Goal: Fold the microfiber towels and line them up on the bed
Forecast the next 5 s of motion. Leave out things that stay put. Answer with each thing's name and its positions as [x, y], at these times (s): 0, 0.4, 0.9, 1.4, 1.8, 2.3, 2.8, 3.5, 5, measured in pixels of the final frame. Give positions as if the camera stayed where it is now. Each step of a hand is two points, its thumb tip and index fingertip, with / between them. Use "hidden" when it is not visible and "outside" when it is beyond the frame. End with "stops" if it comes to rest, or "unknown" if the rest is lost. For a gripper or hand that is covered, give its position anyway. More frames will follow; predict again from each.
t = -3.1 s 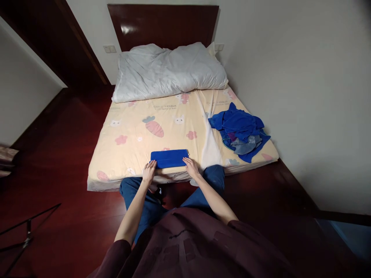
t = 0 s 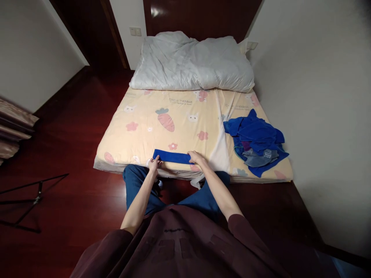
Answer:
blue microfiber towel: [173, 157] [153, 142] [118, 135] [115, 139] [123, 131] stops
blue microfiber towel with white tag: [259, 134] [259, 134] [259, 134] [259, 134] [259, 134] [259, 134] [259, 134] [256, 135] [185, 158]
left hand: [160, 154]/[156, 158] [137, 136]/[136, 136] [89, 122]/[95, 122] [85, 129]/[91, 127] [80, 129]/[69, 125] [134, 177]/[137, 175] [138, 174]/[139, 172] [140, 172]/[140, 172] [159, 183]/[164, 178]
right hand: [192, 162]/[187, 155] [166, 157]/[164, 152] [117, 151]/[120, 147] [113, 151]/[115, 149] [120, 156]/[130, 145] [182, 181]/[183, 182] [236, 159]/[239, 156] [249, 131]/[250, 129] [168, 183]/[165, 183]

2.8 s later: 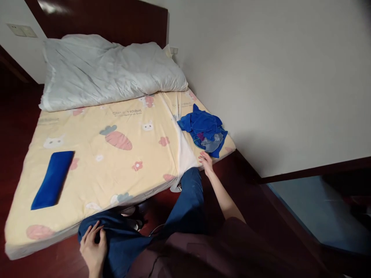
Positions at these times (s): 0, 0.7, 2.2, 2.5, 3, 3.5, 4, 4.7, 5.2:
blue microfiber towel with white tag: [205, 125] [205, 126] [156, 176] [157, 177] [155, 185] [169, 200] [152, 206] [139, 156] [142, 182]
left hand: [104, 230]/[105, 226] [106, 226]/[106, 225] [137, 229]/[140, 218] [136, 236]/[138, 227] [118, 262]/[119, 257] outside outside/[46, 275] outside/[2, 199] outside/[7, 207]
right hand: [200, 156]/[201, 151] [200, 127]/[199, 125] [148, 220]/[145, 222] [152, 212]/[151, 210] [174, 184]/[168, 180] [204, 171]/[203, 168] [207, 165]/[206, 163] [203, 137]/[203, 137] [206, 143]/[206, 141]

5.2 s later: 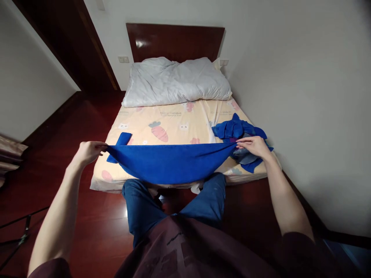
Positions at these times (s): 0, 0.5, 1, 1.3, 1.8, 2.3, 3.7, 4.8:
blue microfiber towel with white tag: [171, 162] [173, 130] [174, 150] [174, 153] stops
left hand: [104, 147]/[107, 146] [109, 121]/[113, 119] [129, 164]/[132, 162] [128, 173]/[131, 170] [131, 173]/[133, 174] [160, 160]/[158, 154] [167, 153]/[166, 147] [147, 143]/[141, 146]
right hand: [235, 144]/[236, 143] [229, 122]/[229, 121] [214, 157]/[213, 157] [217, 162]/[215, 162] [218, 168]/[217, 168] [169, 159]/[168, 152] [167, 151]/[167, 145] [203, 144]/[207, 140]

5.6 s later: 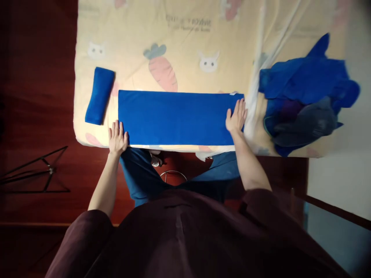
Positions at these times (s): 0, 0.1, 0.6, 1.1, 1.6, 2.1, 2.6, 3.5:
left hand: [128, 134]/[121, 123] [129, 145]/[120, 135] [179, 181]/[181, 174] [184, 152]/[185, 150] [178, 144]/[181, 137] [176, 143]/[182, 138] [179, 144]/[180, 135] [178, 142]/[180, 135]
right hand: [232, 111]/[239, 102] [231, 130]/[236, 118] [237, 162]/[230, 156] [234, 161]/[227, 158] [233, 160]/[227, 158] [233, 160]/[227, 158] [232, 159]/[227, 158] [179, 96]/[180, 92]

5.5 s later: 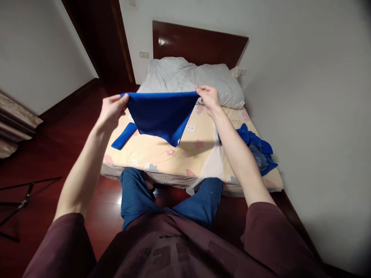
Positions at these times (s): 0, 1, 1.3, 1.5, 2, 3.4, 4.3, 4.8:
blue microfiber towel with white tag: [162, 114] [177, 149] [178, 163] [176, 161] [178, 119] [172, 155] stops
left hand: [112, 98]/[128, 104] [139, 139]/[132, 148] [145, 142]/[138, 149] [152, 133]/[148, 138] [153, 119]/[150, 122] [152, 170]/[150, 171] [158, 138]/[157, 139] [157, 134]/[157, 135]
right hand: [196, 85]/[194, 91] [221, 146]/[221, 143] [224, 148]/[224, 145] [210, 138]/[213, 136] [206, 125]/[208, 125] unknown

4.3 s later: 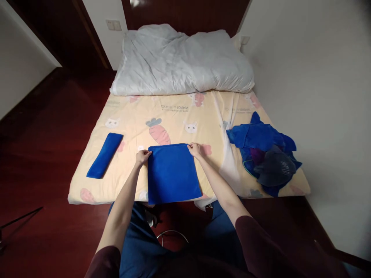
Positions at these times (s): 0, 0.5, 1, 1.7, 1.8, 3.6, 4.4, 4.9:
blue microfiber towel with white tag: [173, 173] [172, 172] [172, 170] [171, 161] [169, 160] [169, 160] [169, 159] [170, 165]
left hand: [151, 152]/[150, 153] [148, 146]/[148, 146] [151, 146]/[150, 145] [160, 139]/[158, 133] [162, 143]/[161, 136] [145, 196]/[142, 194] unknown
right hand: [188, 145]/[187, 148] [186, 142]/[185, 143] [184, 141]/[186, 141] [178, 138]/[178, 131] [172, 143]/[172, 135] [197, 190]/[197, 189] [190, 183]/[191, 182] [193, 193]/[192, 190]

